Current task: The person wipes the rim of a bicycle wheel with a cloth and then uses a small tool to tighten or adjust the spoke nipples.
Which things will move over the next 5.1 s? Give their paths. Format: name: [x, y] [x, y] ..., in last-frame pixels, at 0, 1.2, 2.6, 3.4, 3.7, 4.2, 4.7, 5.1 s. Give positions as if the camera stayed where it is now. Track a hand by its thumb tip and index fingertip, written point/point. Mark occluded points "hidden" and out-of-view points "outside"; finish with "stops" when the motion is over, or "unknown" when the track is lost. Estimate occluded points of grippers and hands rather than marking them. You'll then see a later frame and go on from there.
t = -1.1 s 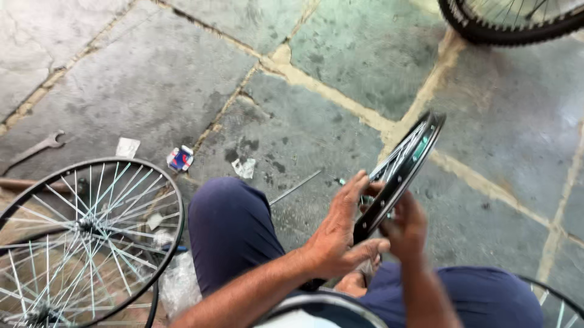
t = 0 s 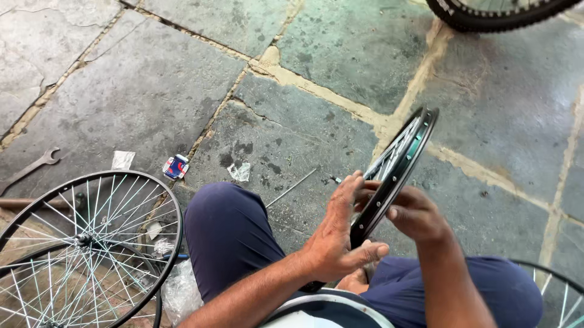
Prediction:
black-rimmed spoked bicycle wheel: [385, 179] [384, 181] [389, 182] [378, 187] [376, 187] [375, 186] [375, 186] [380, 181]
small metal spoke key: hidden [388, 213] [391, 213] [393, 186] [387, 192] [377, 202] [382, 209] hidden
left hand: [381, 251]/[353, 178] [378, 246]/[352, 179] [380, 248]/[355, 181] [378, 224]/[373, 160] [366, 241]/[356, 178] [368, 241]/[346, 176] [368, 243]/[343, 178] [372, 245]/[348, 180]
right hand: [393, 218]/[373, 196] [366, 204]/[389, 201] [371, 201]/[381, 190] [394, 199]/[397, 189] [386, 190]/[372, 182] [364, 197]/[375, 185] [362, 191]/[379, 189] [378, 217]/[377, 193]

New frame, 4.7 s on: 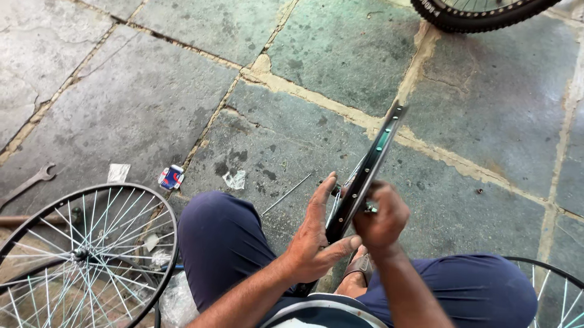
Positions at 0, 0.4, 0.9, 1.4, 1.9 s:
left hand: [355, 243]/[328, 181] [359, 245]/[333, 182] [360, 246]/[333, 183] [385, 189]/[370, 128] [352, 244]/[346, 184]
right hand: [349, 192]/[365, 189] [366, 217]/[362, 193] [372, 210]/[355, 199] [376, 195]/[372, 194] [371, 202]/[367, 188]

